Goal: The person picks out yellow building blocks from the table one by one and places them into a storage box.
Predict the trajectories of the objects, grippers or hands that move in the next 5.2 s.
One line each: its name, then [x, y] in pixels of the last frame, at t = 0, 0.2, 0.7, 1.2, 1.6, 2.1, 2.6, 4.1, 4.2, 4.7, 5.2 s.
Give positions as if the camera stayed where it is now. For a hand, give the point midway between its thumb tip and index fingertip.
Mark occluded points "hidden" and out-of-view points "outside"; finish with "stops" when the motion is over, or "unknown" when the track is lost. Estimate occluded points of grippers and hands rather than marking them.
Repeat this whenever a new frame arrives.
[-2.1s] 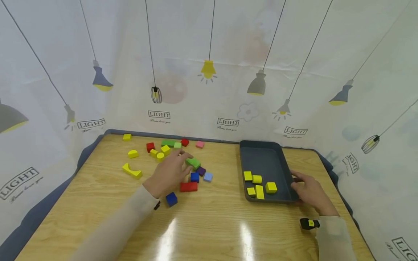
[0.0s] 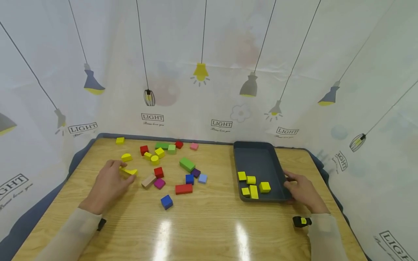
yellow arch block: [127, 172] [136, 169] [164, 165] [193, 163] [217, 163] [237, 163] [249, 165] [247, 168] stops
left hand: [136, 170] [142, 168] [167, 163] [195, 161] [218, 161] [236, 160] [247, 162] [217, 154] [212, 153] [187, 149] [168, 150]

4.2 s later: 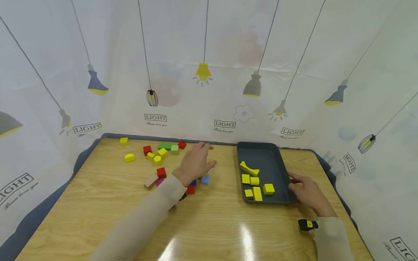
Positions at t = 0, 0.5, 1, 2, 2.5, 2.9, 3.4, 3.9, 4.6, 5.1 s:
yellow rectangular block: [163, 153] [163, 153] [163, 153] [165, 153] [169, 149] [180, 148] [197, 152] [216, 158] [254, 178] [275, 194]
left hand: [215, 154] [190, 149] [171, 150] [170, 154] [174, 149] [185, 149] [202, 152] [219, 157] [255, 177] [273, 190]

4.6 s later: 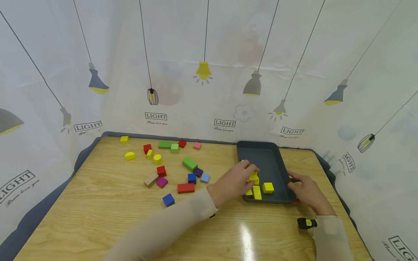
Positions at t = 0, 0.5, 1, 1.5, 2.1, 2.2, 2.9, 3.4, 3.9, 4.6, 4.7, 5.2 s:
yellow rectangular block: [253, 177] [275, 193] [278, 195] [271, 194] stops
left hand: [254, 176] [273, 188] [275, 190] [274, 191] [255, 180] [249, 176] [206, 160] [175, 152] [165, 154] stops

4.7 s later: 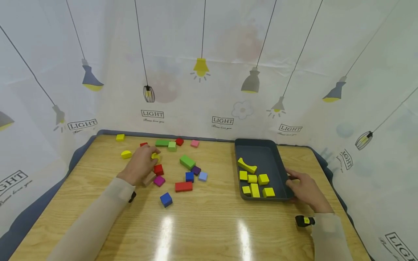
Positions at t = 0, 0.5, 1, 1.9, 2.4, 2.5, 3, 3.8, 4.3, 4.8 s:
short yellow cylinder block: [155, 156] [157, 154] [166, 151] [194, 152] [218, 154] [222, 154] [246, 161] [278, 183] [285, 189] [283, 195]
left hand: [162, 156] [165, 154] [172, 152] [200, 152] [221, 154] [225, 154] [247, 161] [277, 181] [283, 186] [274, 185]

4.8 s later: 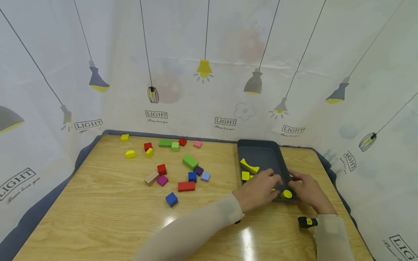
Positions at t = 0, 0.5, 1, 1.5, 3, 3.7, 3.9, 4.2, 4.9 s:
flat yellow square block: [125, 137] [125, 137] [125, 137] [125, 137] [125, 137] [134, 145] [135, 147] [137, 144] [157, 142]
left hand: [277, 186] [252, 175] [217, 160] [175, 146] [139, 142] [141, 146] [142, 147] [143, 145] [163, 141]

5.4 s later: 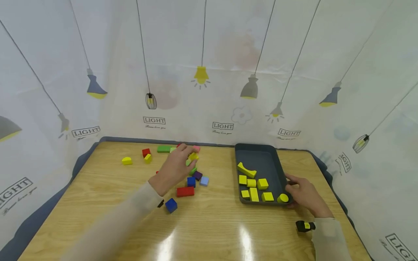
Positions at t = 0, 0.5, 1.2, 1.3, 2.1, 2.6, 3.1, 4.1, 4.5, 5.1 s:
flat yellow square block: [193, 156] [226, 167] [259, 171] [261, 171] [264, 176] stops
yellow half-round block: [127, 161] [127, 161] [127, 161] [127, 161] [127, 161] [127, 161] [127, 161] [127, 159] [128, 158] [132, 154]
left hand: [199, 156] [229, 166] [259, 170] [261, 170] [240, 165] [208, 157] [170, 151] [138, 157] [138, 158] [141, 153]

